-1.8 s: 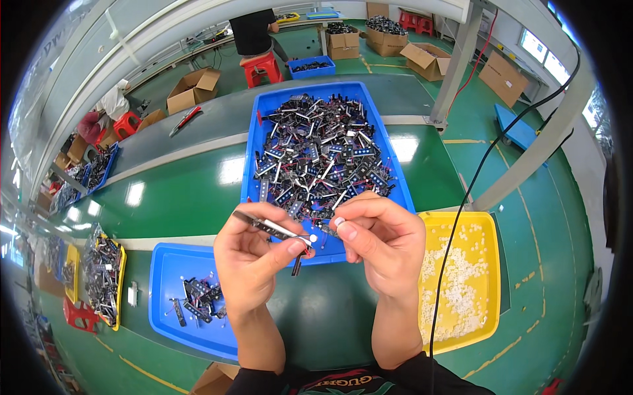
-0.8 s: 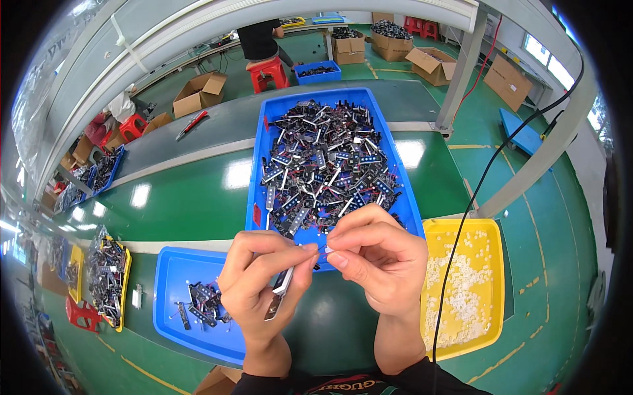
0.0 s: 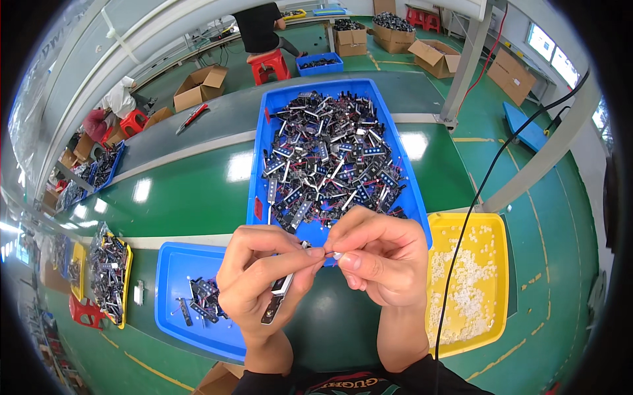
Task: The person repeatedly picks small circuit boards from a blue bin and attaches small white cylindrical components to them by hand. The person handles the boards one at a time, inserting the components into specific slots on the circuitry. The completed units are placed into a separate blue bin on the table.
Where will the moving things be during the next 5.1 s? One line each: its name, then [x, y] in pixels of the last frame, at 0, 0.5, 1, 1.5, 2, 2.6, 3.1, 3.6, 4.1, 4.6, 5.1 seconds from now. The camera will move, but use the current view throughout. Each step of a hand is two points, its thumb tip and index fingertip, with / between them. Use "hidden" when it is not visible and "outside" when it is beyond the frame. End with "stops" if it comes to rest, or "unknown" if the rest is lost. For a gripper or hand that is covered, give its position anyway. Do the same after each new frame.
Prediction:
small black circuit board with wires: [278, 294] [276, 295] [280, 291] [262, 311] [197, 307] hidden hidden hidden hidden hidden hidden
small black circuit board with wires: hidden hidden hidden hidden hidden hidden hidden [316, 193] [322, 206] [320, 197] [301, 196]
small white cylindrical cap: [337, 256] [329, 251] [336, 253] [292, 283] hidden hidden hidden hidden hidden hidden hidden
small white cylindrical cap: hidden hidden hidden hidden hidden hidden hidden hidden hidden [360, 201] [345, 187]
left hand: [324, 259]/[317, 250] [319, 261]/[316, 252] [323, 264]/[313, 257] [290, 298]/[279, 294] [212, 304]/[184, 296] [277, 271]/[271, 255] [348, 195]/[347, 170] [318, 200]/[314, 197] [320, 189]/[329, 187] [336, 201]/[334, 183] [312, 194]/[315, 176]
right hand: [345, 258]/[336, 238] [331, 255]/[325, 242] [341, 258]/[343, 225] [309, 293]/[311, 272] [452, 290]/[462, 274] [449, 281]/[456, 262] [436, 297]/[443, 293] [438, 295]/[442, 298] [448, 275]/[450, 266] [365, 212]/[365, 198] [343, 217]/[342, 178]

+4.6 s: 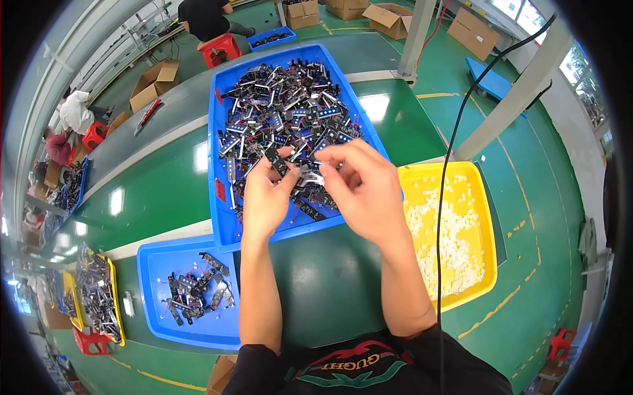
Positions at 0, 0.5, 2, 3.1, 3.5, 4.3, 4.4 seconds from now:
small black circuit board with wires: [280, 166] [258, 167] [231, 204] [279, 247] [287, 249] [187, 298] [181, 298]
small white cylindrical cap: [319, 162] [302, 150] [309, 168] [299, 205] hidden hidden hidden
left hand: [298, 168]/[293, 149] [268, 163]/[270, 145] [269, 201]/[246, 180] [282, 219]/[267, 212] [290, 225]/[277, 222] [204, 303]/[189, 293] [194, 302]/[179, 291]
right hand: [326, 173]/[324, 158] [306, 182]/[298, 142] [311, 174]/[307, 159] [302, 206]/[293, 192] [301, 211]/[293, 201] [359, 300]/[351, 288] [399, 291]/[391, 282]

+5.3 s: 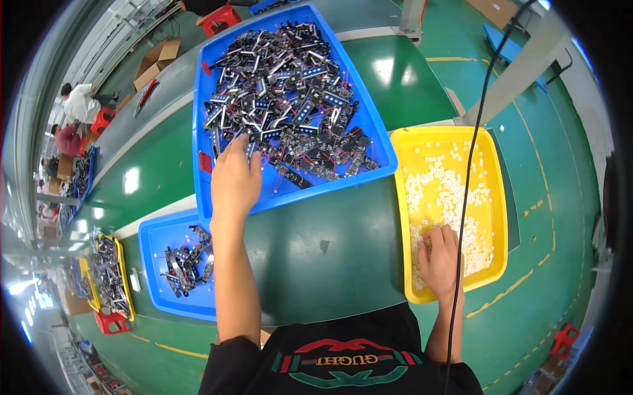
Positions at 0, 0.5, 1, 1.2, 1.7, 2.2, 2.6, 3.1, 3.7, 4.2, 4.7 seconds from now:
small black circuit board with wires: hidden [249, 131] [227, 140] [211, 156] [172, 171] [151, 195] [160, 190] [169, 187] [161, 249] hidden hidden
small white cylindrical cap: hidden hidden [326, 207] [286, 165] [244, 147] [209, 203] [215, 207] [218, 207] hidden hidden hidden
left hand: [256, 151]/[249, 144] [230, 130]/[230, 131] [201, 143]/[213, 118] [198, 178]/[216, 120] [193, 186]/[185, 163] [182, 201]/[167, 194] [186, 209]/[176, 189] [192, 207]/[185, 188] [169, 249]/[165, 246] [167, 258]/[157, 253] [275, 162]/[279, 150]
right hand: [426, 243]/[430, 238] [429, 245]/[436, 242] [324, 208]/[331, 202] [286, 178]/[287, 157] [249, 157]/[243, 133] [224, 208]/[209, 194] [224, 213]/[212, 194] [220, 208]/[207, 190] [285, 249]/[289, 218] [463, 220]/[479, 205] [446, 213]/[453, 208]

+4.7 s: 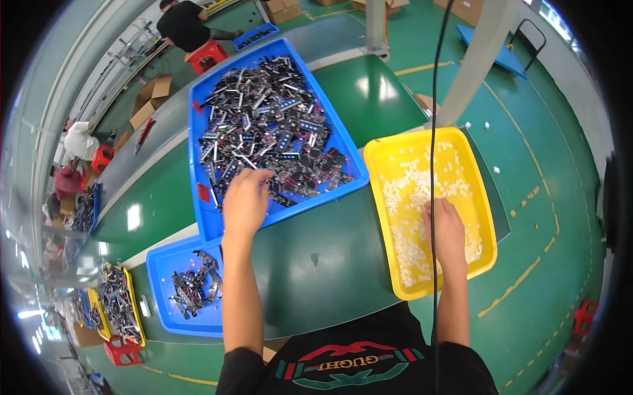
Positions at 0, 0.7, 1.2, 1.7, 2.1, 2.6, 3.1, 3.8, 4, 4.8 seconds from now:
small black circuit board with wires: hidden [273, 190] [251, 181] [223, 163] [197, 194] [171, 211] [178, 226] [179, 219] [193, 218] [171, 287]
small white cylindrical cap: hidden hidden hidden [272, 216] [237, 174] [231, 205] [231, 213] [228, 223] hidden hidden
left hand: [265, 187]/[267, 177] [278, 197]/[276, 168] [259, 183]/[250, 164] [218, 160]/[223, 158] [173, 188]/[192, 182] [205, 215]/[169, 190] [215, 219]/[179, 208] [205, 223]/[179, 196] [197, 229]/[187, 186] [174, 292]/[166, 290]
right hand: [429, 215]/[435, 209] [426, 243]/[434, 240] [374, 269]/[379, 265] [275, 220]/[270, 207] [243, 179]/[234, 161] [238, 211]/[229, 193] [237, 222]/[227, 199] [244, 220]/[229, 209] [242, 218]/[225, 204] [425, 223]/[430, 203]

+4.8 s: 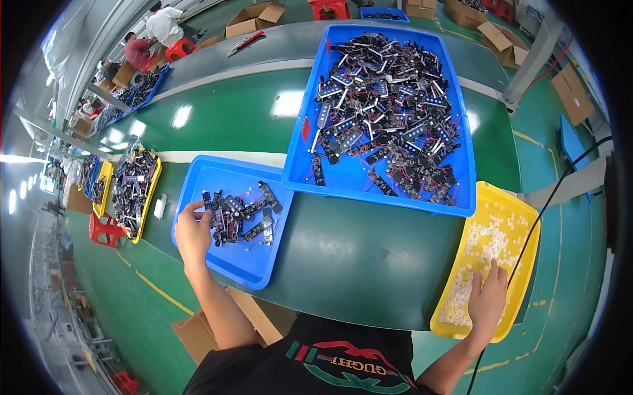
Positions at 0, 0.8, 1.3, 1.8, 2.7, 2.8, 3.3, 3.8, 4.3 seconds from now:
small black circuit board with wires: hidden hidden [345, 126] [364, 131] [342, 168] [352, 173] [366, 198] [345, 195] [334, 192]
small white cylindrical cap: hidden hidden hidden [443, 173] [413, 156] [414, 159] [408, 167] [395, 193] [386, 198]
left hand: [208, 211]/[200, 204] [350, 140]/[347, 120] [357, 129]/[347, 109] [388, 156]/[370, 98] [377, 167]/[325, 126] [381, 167]/[338, 129] [390, 177]/[349, 161] [386, 182]/[328, 160] [373, 184]/[311, 165]
right hand: [480, 274]/[492, 260] [483, 277]/[486, 276] [479, 263]/[485, 258] [438, 186]/[450, 166] [418, 170]/[415, 147] [418, 174]/[416, 150] [404, 178]/[415, 161] [390, 198]/[408, 182] [378, 206]/[397, 188]

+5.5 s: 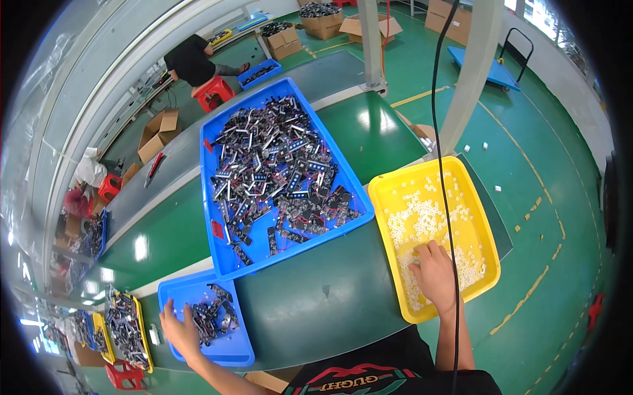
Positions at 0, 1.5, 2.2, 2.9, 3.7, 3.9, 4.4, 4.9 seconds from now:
small black circuit board with wires: hidden [262, 197] [214, 214] [203, 247] [241, 271] [232, 268] [189, 316] hidden
left hand: [187, 308]/[172, 300] [259, 202]/[253, 192] [209, 227]/[200, 204] [205, 257]/[182, 254] [233, 280]/[206, 283] [229, 279]/[206, 280] [191, 318]/[180, 311] [196, 327]/[173, 329]
right hand: [413, 268]/[421, 257] [402, 249]/[398, 241] [277, 252]/[263, 242] [239, 263]/[231, 247] [254, 263]/[263, 228] [252, 263]/[256, 236] [349, 261]/[344, 260] [425, 243]/[433, 219]

